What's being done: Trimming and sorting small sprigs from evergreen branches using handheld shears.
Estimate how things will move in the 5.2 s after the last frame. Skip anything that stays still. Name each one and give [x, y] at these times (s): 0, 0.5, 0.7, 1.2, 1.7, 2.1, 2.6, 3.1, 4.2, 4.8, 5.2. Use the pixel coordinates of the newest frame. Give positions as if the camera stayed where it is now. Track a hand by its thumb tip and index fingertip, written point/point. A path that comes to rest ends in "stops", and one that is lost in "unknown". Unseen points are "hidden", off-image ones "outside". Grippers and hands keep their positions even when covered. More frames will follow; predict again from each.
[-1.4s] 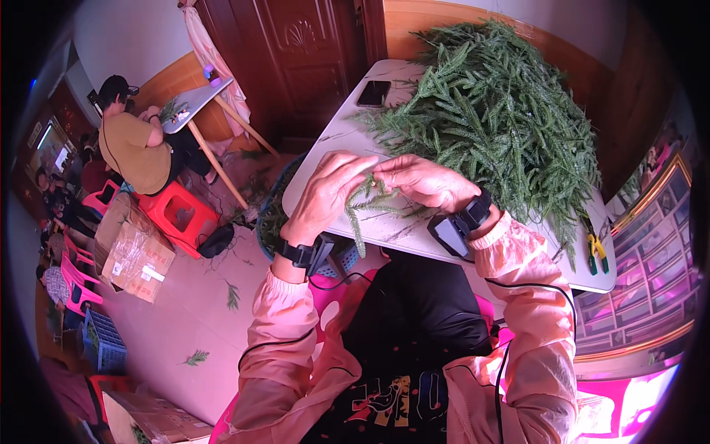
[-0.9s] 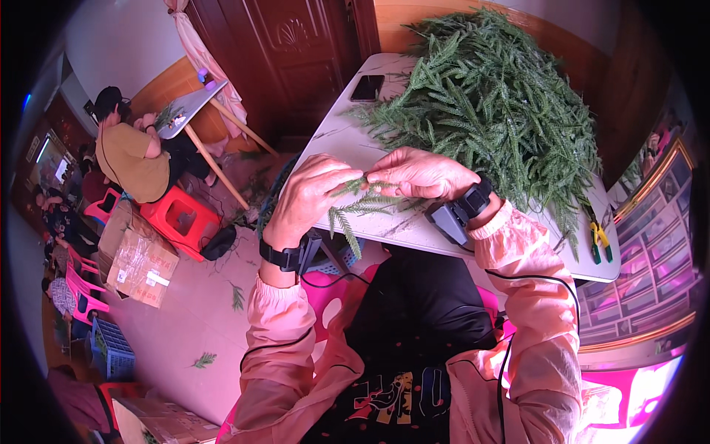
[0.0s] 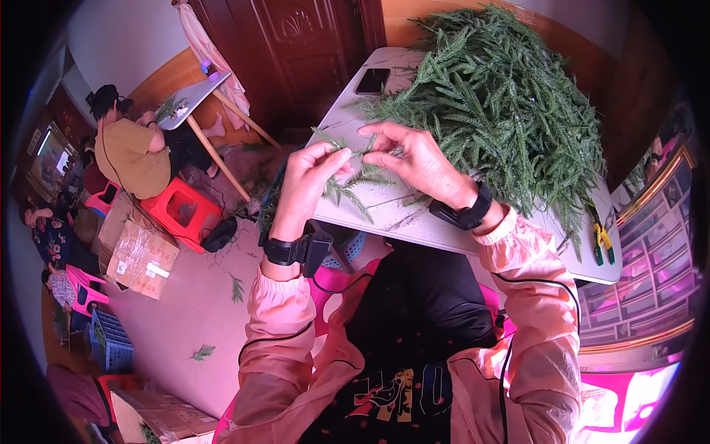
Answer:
small evergreen sprig: [353, 173] [354, 175] [320, 172] [339, 170] [340, 159] [346, 162] [378, 193] [371, 185] [380, 200] [256, 169] [280, 173]
yellow and green shears: [601, 238] [601, 238] [601, 238] [606, 238] [611, 194] [419, 187] [412, 187] [398, 186] [396, 148] [440, 157] [559, 192]
left hand: [347, 154]/[348, 164] [340, 160]/[348, 152] [301, 155]/[309, 138] [312, 156]/[319, 134] [313, 156]/[317, 137] [324, 164]/[332, 153] [362, 195]/[379, 187] [354, 191]/[372, 182] [351, 180]/[359, 165] [231, 171]/[229, 166] [269, 183]/[265, 181]
right hand: [372, 159]/[364, 137] [388, 157]/[378, 120] [498, 173]/[501, 136] [603, 250]/[610, 238] [609, 226]/[589, 189] [443, 221]/[423, 205] [430, 221]/[415, 200] [411, 219]/[398, 202] [422, 183]/[386, 164] [471, 193]/[441, 166] [573, 223]/[555, 189]

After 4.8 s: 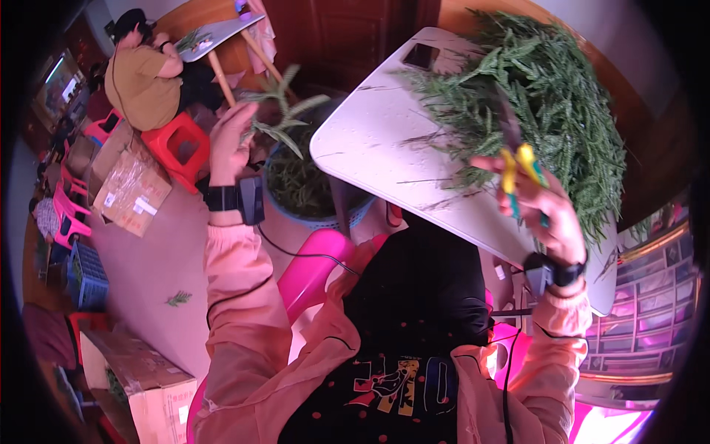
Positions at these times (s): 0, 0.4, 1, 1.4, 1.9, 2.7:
small evergreen sprig: [283, 113] [301, 124] hidden hidden hidden hidden
yellow and green shears: [517, 153] [602, 220] [620, 293] [606, 264] stops
left hand: [255, 109]/[253, 104] [287, 132]/[282, 129] [268, 92]/[274, 84] [405, 118]/[412, 108] [419, 129]/[428, 120] [432, 117]/[442, 111]
right hand: [525, 196]/[499, 160] [599, 252]/[588, 215] [609, 295]/[616, 292] [612, 257]/[616, 254] [581, 158]/[587, 162] [501, 123]/[508, 121]

